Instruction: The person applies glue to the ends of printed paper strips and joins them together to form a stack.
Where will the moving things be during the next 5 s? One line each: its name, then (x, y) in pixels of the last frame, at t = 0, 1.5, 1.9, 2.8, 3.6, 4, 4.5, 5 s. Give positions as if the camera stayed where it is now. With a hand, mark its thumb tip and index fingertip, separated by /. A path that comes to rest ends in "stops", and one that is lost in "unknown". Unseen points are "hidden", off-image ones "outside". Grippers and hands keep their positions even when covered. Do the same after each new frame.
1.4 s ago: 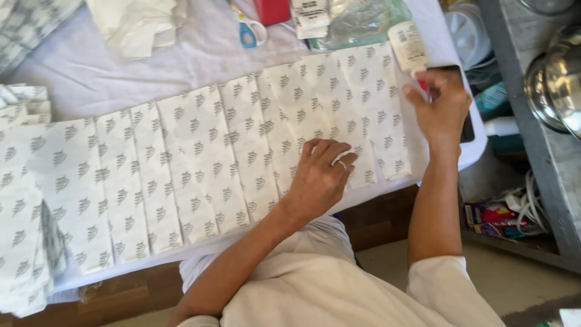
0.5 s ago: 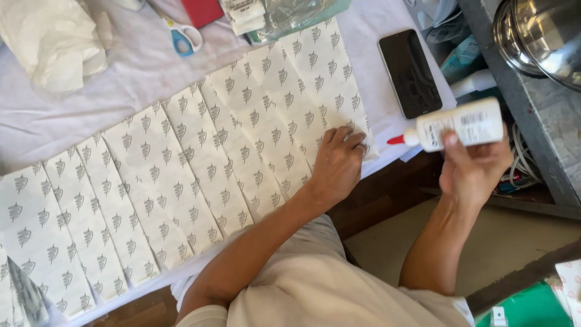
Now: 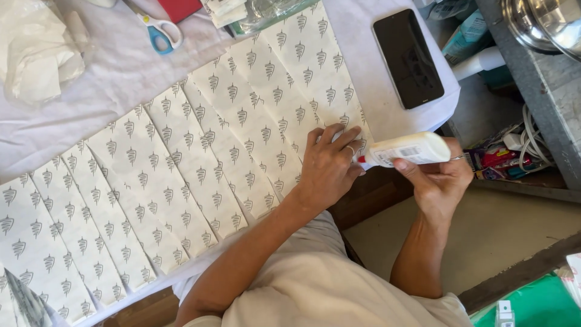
white glue bottle with red tip: (408, 151) (399, 154) (399, 154) (382, 160) (371, 166) (362, 168) (356, 171) (350, 175)
left hand: (359, 168)/(359, 145) (340, 154)/(355, 144) (335, 154)/(355, 142) (319, 183)/(314, 172) (323, 187)/(316, 172) (310, 172)/(315, 170) (299, 180)/(315, 167) (280, 192)/(280, 193)
right hand: (402, 161)/(426, 150) (392, 160)/(417, 155) (396, 160)/(420, 155) (378, 169)/(400, 159) (367, 176)/(387, 160) (355, 179)/(375, 163) (351, 181)/(369, 162) (349, 184)/(368, 169)

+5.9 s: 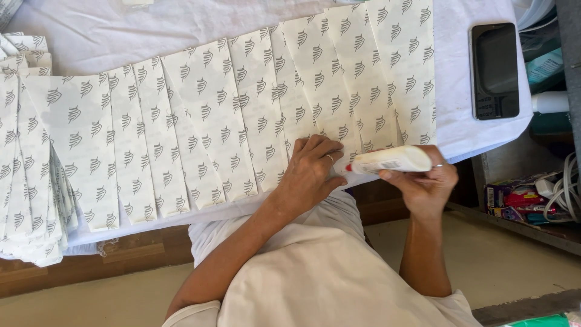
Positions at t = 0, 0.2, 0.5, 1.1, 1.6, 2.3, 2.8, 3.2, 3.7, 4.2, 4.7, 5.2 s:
white glue bottle with red tip: (390, 161) (384, 161) (395, 159) (393, 159) (395, 159) (372, 165) (354, 166) (356, 168) (380, 162) (320, 170) (321, 168) (302, 174)
left hand: (342, 179)/(341, 154) (342, 180)/(340, 154) (344, 178)/(341, 154) (336, 162)/(339, 155) (330, 156)/(339, 155) (308, 179)/(308, 170) (311, 189)/(305, 170) (302, 174)/(305, 170) (285, 169)/(296, 169) (271, 200)/(265, 182) (269, 199)/(263, 182) (258, 185)/(264, 183)
right hand: (382, 171)/(403, 155) (376, 172)/(396, 154) (387, 171)/(409, 154) (385, 170)/(407, 155) (388, 169)/(410, 153) (367, 174)/(387, 160) (352, 177)/(370, 159) (352, 179)/(370, 162) (378, 169)/(398, 154) (318, 181)/(332, 162) (321, 179)/(334, 160) (301, 184)/(314, 165)

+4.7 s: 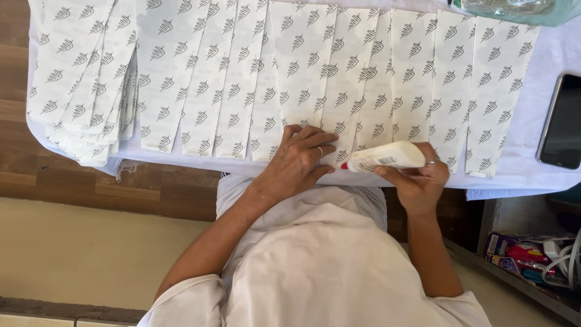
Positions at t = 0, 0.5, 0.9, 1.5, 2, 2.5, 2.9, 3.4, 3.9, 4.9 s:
white glue bottle with red tip: (385, 157) (365, 157) (401, 158) (342, 149) (360, 147) (332, 150) (352, 148) (299, 143) (321, 143) (302, 137)
left hand: (330, 169)/(333, 151) (327, 152)/(333, 152) (325, 149)/(334, 152) (288, 170)/(291, 153) (290, 164)/(291, 150) (284, 152)/(294, 152) (259, 146)/(266, 145) (254, 172)/(255, 151) (258, 162)/(255, 149) (213, 151)/(213, 150)
right hand: (381, 167)/(401, 153) (361, 166)/(381, 152) (396, 166)/(419, 154) (338, 161)/(356, 145) (359, 157)/(376, 142) (329, 160)/(346, 145) (348, 156)/(367, 141) (300, 157)/(314, 141) (320, 153)/(335, 136) (302, 150)/(318, 133)

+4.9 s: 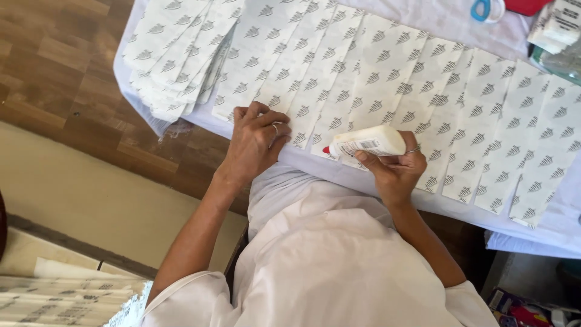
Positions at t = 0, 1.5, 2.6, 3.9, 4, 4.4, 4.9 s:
white glue bottle with red tip: (367, 144) (333, 135) (281, 115) (272, 98) (263, 97) (261, 97) (234, 93)
left hand: (286, 135)/(287, 134) (274, 138)/(282, 137) (244, 142)/(246, 123) (215, 115)/(216, 113) (216, 115)/(216, 112) (214, 118)/(216, 111) (209, 134)/(215, 111)
right hand: (364, 156)/(383, 144) (326, 150)/(343, 133) (272, 128)/(285, 111) (262, 116)/(275, 95) (252, 114)/(264, 93) (250, 115)/(262, 94) (227, 109)/(238, 90)

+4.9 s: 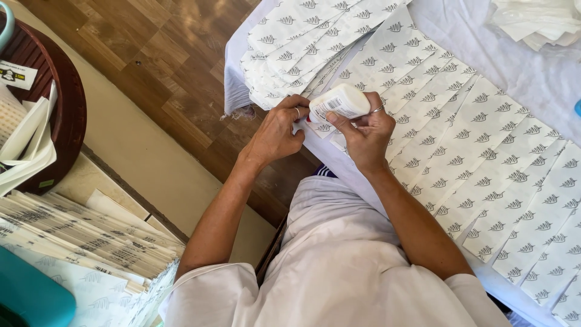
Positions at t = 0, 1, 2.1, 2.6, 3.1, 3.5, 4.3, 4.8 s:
white glue bottle with red tip: (338, 104) (356, 121) outside (574, 67) stops
left hand: (301, 132)/(315, 114) (305, 121)/(315, 113) (418, 132)/(441, 118) (552, 196)/outside outside outside (580, 322)/(571, 318) (571, 316)/(576, 314)
right hand: (331, 117)/(349, 104) (347, 133)/(366, 119) outside outside outside outside outside outside

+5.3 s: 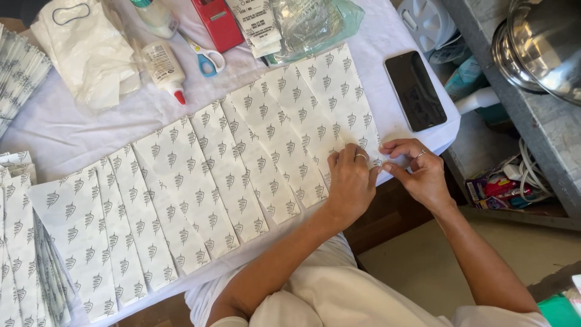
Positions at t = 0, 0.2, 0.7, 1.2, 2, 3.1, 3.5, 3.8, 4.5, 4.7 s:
printed paper strip: (342, 105) (342, 105) (338, 107) (339, 105) (354, 96) stops
left hand: (371, 169)/(367, 163) (365, 171)/(365, 164) (358, 180)/(367, 167) (371, 170)/(368, 159) (334, 190)/(335, 178) (338, 186)/(333, 185) (331, 189)/(333, 184) (338, 185)/(335, 181) (305, 208)/(302, 197) (306, 209)/(302, 201)
right hand: (380, 164)/(388, 159) (382, 165)/(388, 159) (383, 161)/(387, 158) (377, 166)/(386, 159) (381, 159)/(370, 149) (350, 182)/(356, 179) (350, 180)/(351, 172) (351, 179)/(350, 173) (328, 199)/(320, 189) (321, 203)/(314, 196)

